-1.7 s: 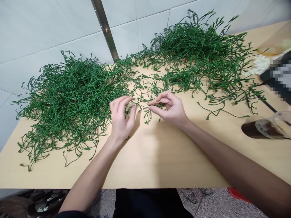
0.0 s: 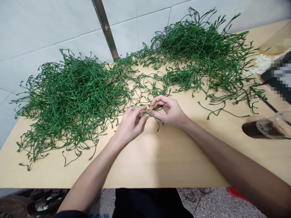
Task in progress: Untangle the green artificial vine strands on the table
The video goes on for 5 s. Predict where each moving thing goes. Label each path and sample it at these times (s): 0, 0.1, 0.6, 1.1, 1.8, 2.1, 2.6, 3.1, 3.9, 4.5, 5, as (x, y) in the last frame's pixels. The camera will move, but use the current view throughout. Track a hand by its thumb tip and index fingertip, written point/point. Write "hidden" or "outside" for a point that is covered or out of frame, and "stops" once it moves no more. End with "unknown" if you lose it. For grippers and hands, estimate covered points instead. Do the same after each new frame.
left hand: (146, 116)/(149, 108) (147, 116)/(149, 110) (149, 120)/(145, 117) (153, 121)/(147, 121) (147, 116)/(146, 119) (150, 118)/(147, 118) (146, 115)/(149, 112) (148, 112)/(145, 105) (150, 119)/(149, 103) (143, 114)/(146, 109) (146, 115)/(142, 112)
right hand: (150, 113)/(152, 107) (150, 114)/(152, 108) (151, 117)/(150, 111) (148, 118)/(151, 113) (148, 115)/(149, 115) (148, 115)/(149, 114) (150, 113)/(149, 116) (149, 113)/(149, 117) (152, 111)/(150, 115) (149, 113)/(147, 116) (148, 113)/(148, 118)

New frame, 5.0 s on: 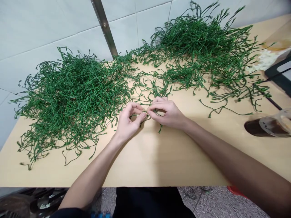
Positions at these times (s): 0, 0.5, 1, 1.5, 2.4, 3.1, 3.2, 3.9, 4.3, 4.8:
left hand: (146, 114)/(142, 111) (145, 112)/(144, 103) (142, 112)/(143, 100) (150, 118)/(152, 110) (150, 118)/(151, 112) (144, 112)/(143, 111) (143, 111)/(141, 112) (147, 113)/(145, 115) (147, 112)/(151, 117) (144, 109)/(148, 108)

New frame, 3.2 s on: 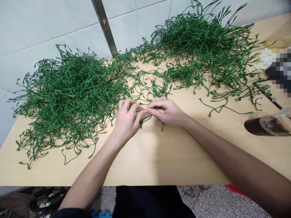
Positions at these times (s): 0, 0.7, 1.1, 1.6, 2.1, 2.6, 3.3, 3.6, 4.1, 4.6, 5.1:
small bunch of green artificial vine strands: (149, 114) (150, 112) (150, 112) (149, 112) (148, 113) (149, 112) (150, 106) (150, 107) (150, 110) stops
left hand: (143, 110)/(141, 111) (147, 112)/(145, 114) (148, 111)/(151, 116) (144, 108)/(148, 107) (144, 111)/(144, 109) (143, 110)/(143, 109) (139, 107)/(140, 102) (126, 101)/(127, 98) (152, 119)/(147, 111) (138, 110)/(144, 107) (148, 111)/(147, 112)
right hand: (147, 110)/(146, 114) (148, 109)/(147, 112) (148, 109)/(146, 111) (148, 108)/(147, 111) (147, 111)/(147, 115) (147, 108)/(147, 113) (151, 102)/(150, 105) (151, 102)/(150, 104) (149, 105)/(147, 108) (150, 108)/(146, 106) (149, 109)/(148, 108)

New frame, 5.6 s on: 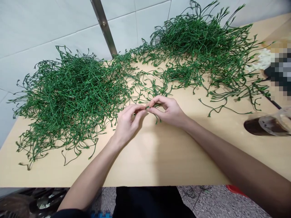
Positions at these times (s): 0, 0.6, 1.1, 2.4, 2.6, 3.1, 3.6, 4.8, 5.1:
left hand: (145, 111)/(146, 111) (143, 112)/(147, 108) (143, 112)/(147, 111) (143, 112)/(146, 111) (144, 111)/(145, 112) (147, 110)/(150, 113) (145, 111)/(147, 103) (146, 117)/(152, 115) (147, 117)/(151, 116)
right hand: (147, 109)/(150, 108) (148, 109)/(149, 107) (148, 114)/(154, 111) (148, 108)/(151, 103) (148, 107)/(150, 102) (146, 111)/(148, 108) (146, 113)/(149, 109) (148, 114)/(149, 109) (147, 115)/(149, 111)

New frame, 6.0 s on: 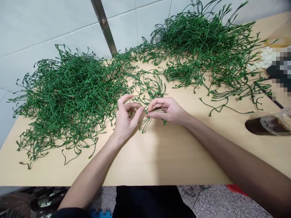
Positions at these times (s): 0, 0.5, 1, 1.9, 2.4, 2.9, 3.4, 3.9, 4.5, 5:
small bunch of green artificial vine strands: (148, 114) (150, 112) (149, 112) (155, 111) (152, 110) (152, 114) (153, 112) (149, 111) (147, 111) (149, 111)
left hand: (143, 109)/(137, 98) (145, 113)/(150, 105) (145, 112)/(144, 114) (152, 120)/(157, 115) (148, 115)/(152, 106) (155, 123)/(155, 105) (149, 117)/(152, 102) (144, 113)/(138, 96) (139, 108)/(140, 106) (149, 115)/(147, 112)
right hand: (147, 117)/(150, 113) (147, 114)/(151, 109) (147, 114)/(150, 110) (146, 115)/(148, 109) (148, 115)/(146, 105) (148, 114)/(146, 104) (147, 117)/(147, 102) (147, 111)/(147, 99) (146, 113)/(147, 104) (147, 112)/(149, 103)

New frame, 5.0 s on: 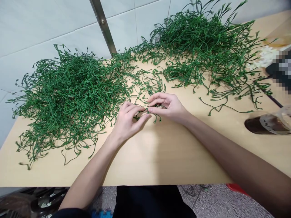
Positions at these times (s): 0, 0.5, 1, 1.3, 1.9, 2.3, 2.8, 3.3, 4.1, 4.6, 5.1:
left hand: (149, 114)/(147, 112) (123, 99)/(126, 95) (110, 96)/(102, 88) (135, 104)/(135, 96) (135, 108)/(138, 107) (150, 113)/(146, 107) (140, 106)/(139, 103) (141, 105)/(138, 103) (151, 117)/(145, 113) (149, 116)/(146, 114) (148, 114)/(148, 113)
right hand: (147, 111)/(148, 103) (146, 111)/(148, 107) (146, 112)/(149, 109) (148, 111)/(151, 108) (147, 109)/(151, 104) (147, 110)/(148, 105) (148, 109)/(148, 106) (148, 110)/(149, 107) (149, 114)/(148, 111) (145, 118)/(149, 115) (147, 115)/(150, 113)

